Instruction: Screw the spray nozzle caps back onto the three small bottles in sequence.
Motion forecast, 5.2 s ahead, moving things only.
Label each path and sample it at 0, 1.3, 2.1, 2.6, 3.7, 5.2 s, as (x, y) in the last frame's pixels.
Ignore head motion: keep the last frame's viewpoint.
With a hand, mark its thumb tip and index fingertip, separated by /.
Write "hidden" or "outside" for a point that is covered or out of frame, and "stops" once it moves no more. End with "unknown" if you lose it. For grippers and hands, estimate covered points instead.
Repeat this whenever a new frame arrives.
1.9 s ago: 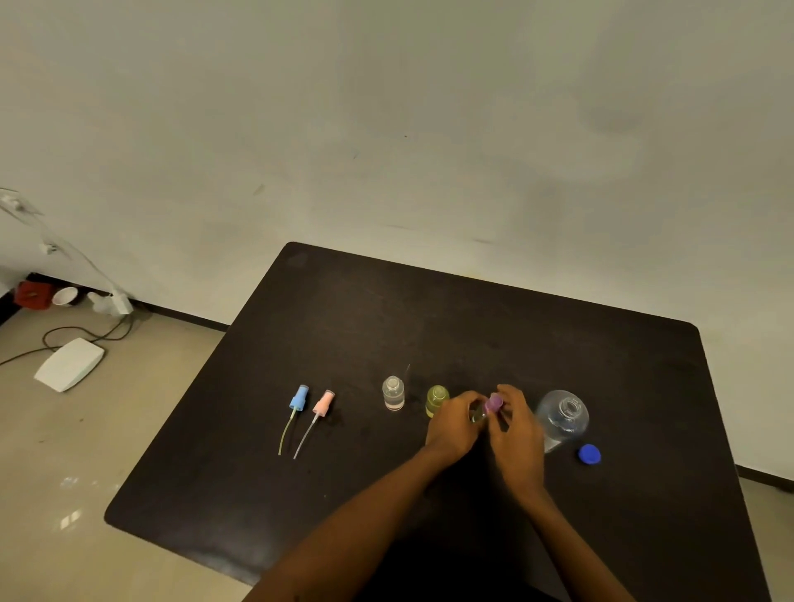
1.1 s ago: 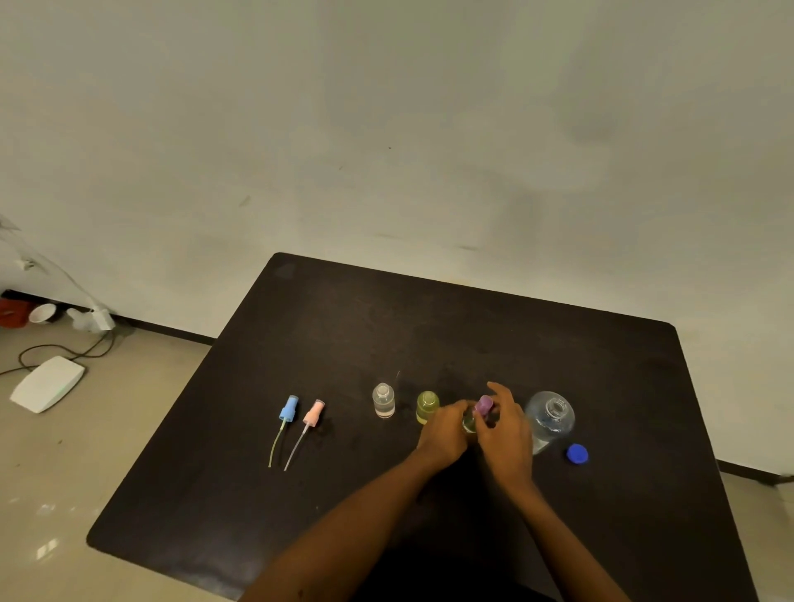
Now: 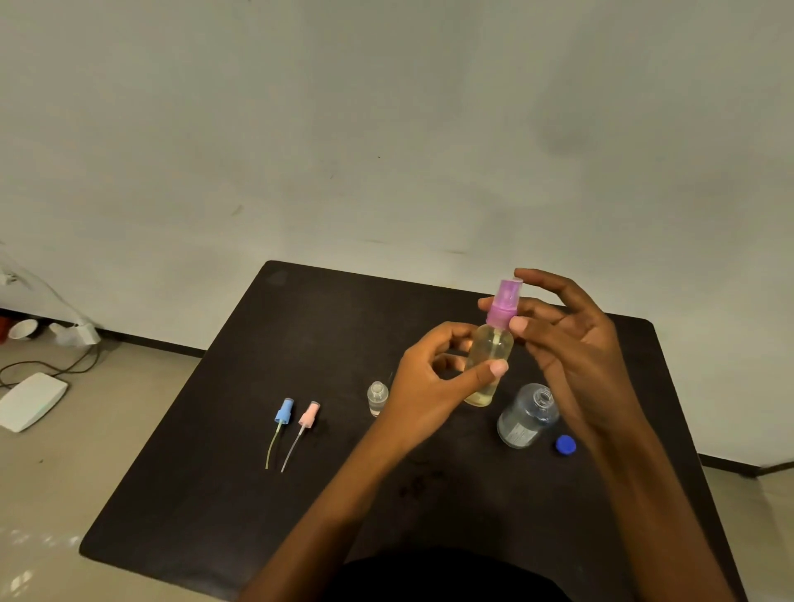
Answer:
purple spray nozzle cap: (504, 305) (510, 308) (514, 312) (513, 314) (511, 317) (558, 329)
small bottle of pale yellow liquid: (488, 364) (493, 371) (494, 373) (495, 374) (493, 377) (533, 378)
left hand: (505, 362)/(490, 330) (515, 369)/(501, 334) (516, 371)/(504, 339) (517, 373)/(502, 342) (511, 374)/(502, 346) (554, 391)/(548, 355)
right hand: (515, 320)/(515, 271) (524, 328)/(513, 274) (521, 326)/(515, 274) (516, 329)/(515, 274) (518, 333)/(513, 284) (553, 345)/(585, 316)

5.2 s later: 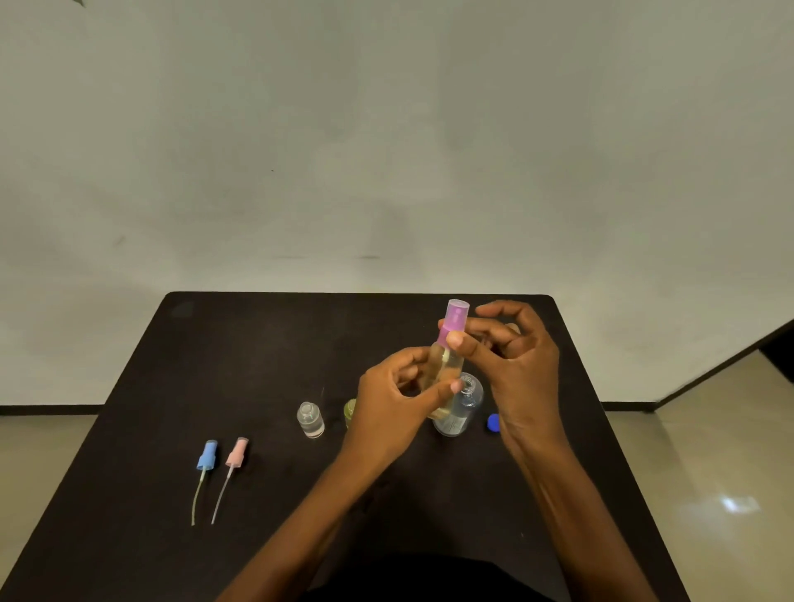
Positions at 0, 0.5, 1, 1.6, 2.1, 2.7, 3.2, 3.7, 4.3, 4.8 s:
purple spray nozzle cap: (454, 321) (484, 328) (490, 333) (484, 342) (434, 366) (402, 395) stops
small bottle of pale yellow liquid: (440, 372) (463, 379) (462, 379) (456, 384) (425, 390) (398, 417) stops
left hand: (461, 380)/(451, 348) (475, 390)/(484, 358) (483, 388)/(485, 349) (476, 388)/(475, 356) (392, 402)/(384, 361) (375, 427)/(370, 385) (368, 427)/(351, 383) (363, 425)/(358, 408) (271, 418)/(263, 397) (246, 455)/(244, 440)
right hand: (450, 338)/(477, 305) (460, 347)/(465, 333) (470, 345)/(481, 346) (465, 347)/(473, 354) (423, 370)/(434, 378) (395, 400)/(403, 406) (391, 406)/(400, 407) (393, 432)/(424, 384) (380, 440)/(381, 406) (374, 456)/(364, 436)

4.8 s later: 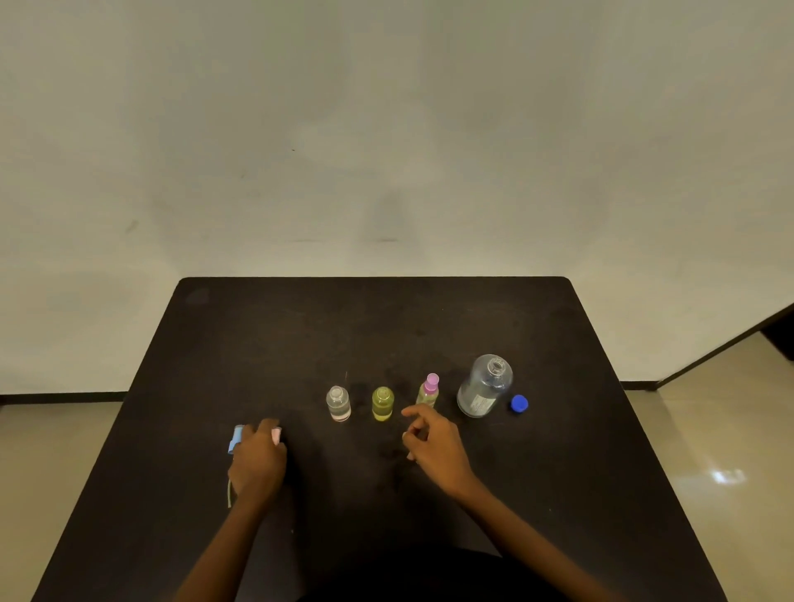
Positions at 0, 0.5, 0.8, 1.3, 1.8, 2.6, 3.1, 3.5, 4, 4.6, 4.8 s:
pink spray nozzle cap: (275, 436) (392, 369) (402, 350) (398, 353) (385, 380) (460, 300) (500, 285) (515, 281) (517, 284) (498, 281) (500, 280)
small yellow bottle: (382, 403) (382, 403) (382, 403) (381, 402) (381, 401) (443, 346) (482, 353) (493, 353) (497, 356) (487, 352) (485, 348)
left hand: (278, 438)/(274, 423) (395, 377)/(386, 336) (406, 371)/(378, 319) (394, 422)/(374, 379) (395, 403)/(394, 387) (466, 348)/(452, 313) (509, 346)/(482, 305) (518, 344)/(490, 303) (525, 351)/(493, 304) (511, 346)/(487, 299) (511, 346)/(486, 300)
right hand: (407, 436)/(397, 417) (396, 367)/(392, 347) (403, 349)/(400, 326) (402, 354)/(400, 332) (385, 377)/(383, 360) (460, 304)/(458, 262) (495, 297)/(496, 241) (492, 303)/(511, 249) (482, 305)/(523, 248) (492, 298)/(508, 239) (482, 297)/(515, 237)

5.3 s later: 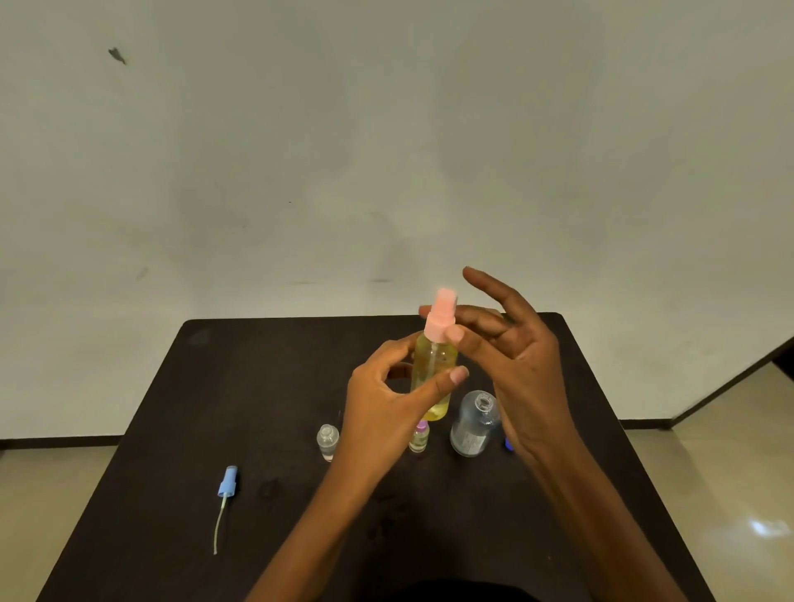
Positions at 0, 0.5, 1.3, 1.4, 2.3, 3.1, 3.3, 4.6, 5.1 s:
pink spray nozzle cap: (440, 315) (440, 318) (439, 321) (439, 320) (438, 319) (429, 322) (427, 323) (374, 415) (371, 423)
small yellow bottle: (433, 375) (430, 375) (430, 376) (430, 376) (433, 375) (422, 374) (421, 376) (373, 435) (374, 440)
blue spray nozzle cap: (228, 482) (228, 482) (228, 482) (228, 482) (228, 482) (228, 482) (228, 482) (228, 482) (259, 457)
left hand: (462, 375)/(442, 333) (458, 375)/(440, 335) (460, 376)/(439, 334) (461, 377)/(438, 333) (461, 371)/(441, 335) (445, 370)/(435, 343) (444, 370)/(435, 347) (339, 423)/(343, 402) (247, 478)/(239, 450)
right hand: (445, 329)/(464, 268) (431, 335)/(459, 260) (443, 328)/(460, 263) (450, 331)/(459, 267) (444, 334)/(451, 266) (414, 336)/(451, 265) (424, 344)/(444, 275) (375, 410)/(372, 403) (375, 425)/(371, 398)

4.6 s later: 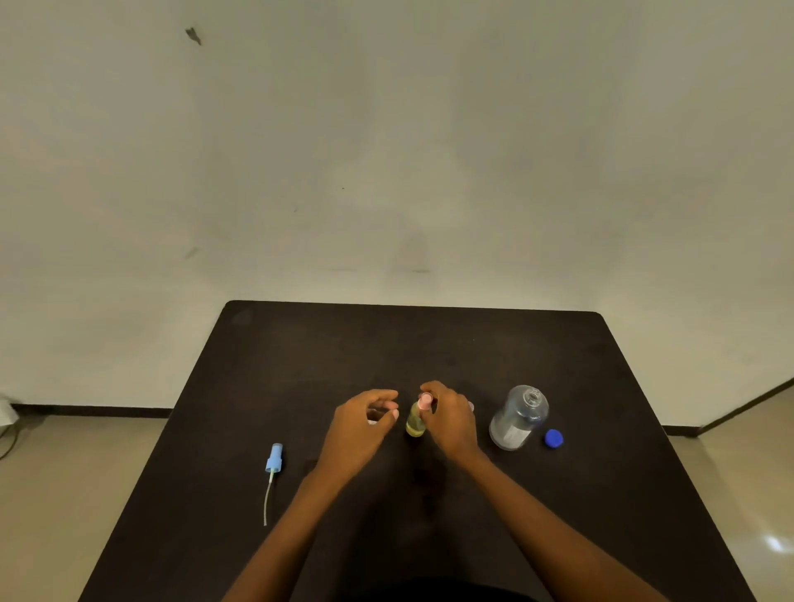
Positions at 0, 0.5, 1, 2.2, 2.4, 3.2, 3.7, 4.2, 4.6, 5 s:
blue spray nozzle cap: (274, 459) (311, 435) (348, 410) (445, 377) (484, 325) (548, 284) (555, 282) (563, 284) (562, 284) (568, 284)
small clear bottle: (373, 415) (373, 415) (373, 415) (376, 413) (401, 375) (484, 343) (497, 340) (508, 341) stops
left hand: (393, 408)/(396, 388) (296, 455)/(286, 428) (357, 421)/(355, 395) (390, 423)/(382, 404) (417, 384)/(402, 359) (505, 349)/(483, 314) (518, 336)/(500, 301) (529, 339)/(505, 305) (529, 341)/(506, 307) (536, 343)/(512, 311)
right hand: (423, 397)/(419, 391) (422, 413)/(418, 386) (399, 427)/(390, 409) (437, 387)/(452, 356) (470, 331)/(492, 305) (506, 304)/(529, 245) (511, 302)/(539, 227) (521, 294)/(548, 227) (530, 295)/(544, 225) (516, 301)/(544, 223)

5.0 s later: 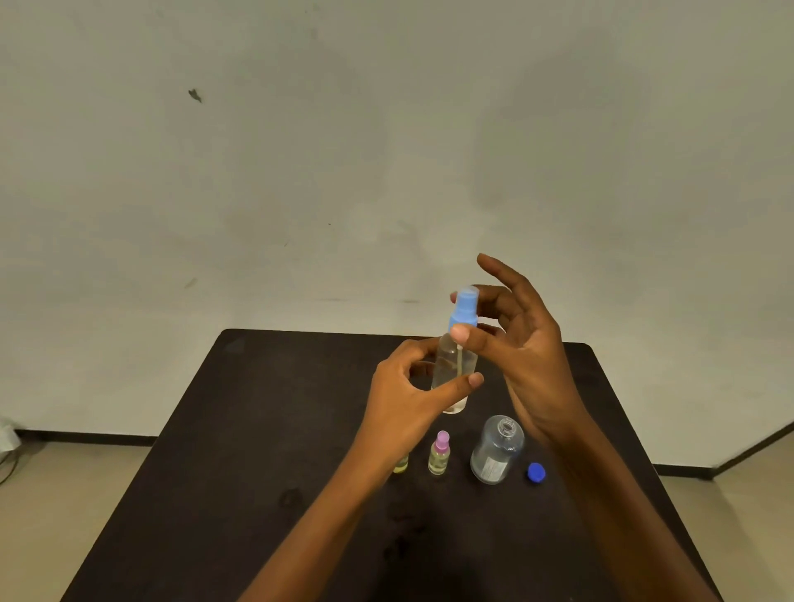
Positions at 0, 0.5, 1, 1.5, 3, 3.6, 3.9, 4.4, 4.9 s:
right hand: (447, 328)/(476, 257) (448, 331)/(473, 268) (462, 327)/(472, 270) (471, 324)/(473, 271) (462, 327)/(469, 280) (468, 331)/(463, 287) (450, 337)/(474, 270) (462, 339)/(472, 277) (464, 335)/(467, 284)

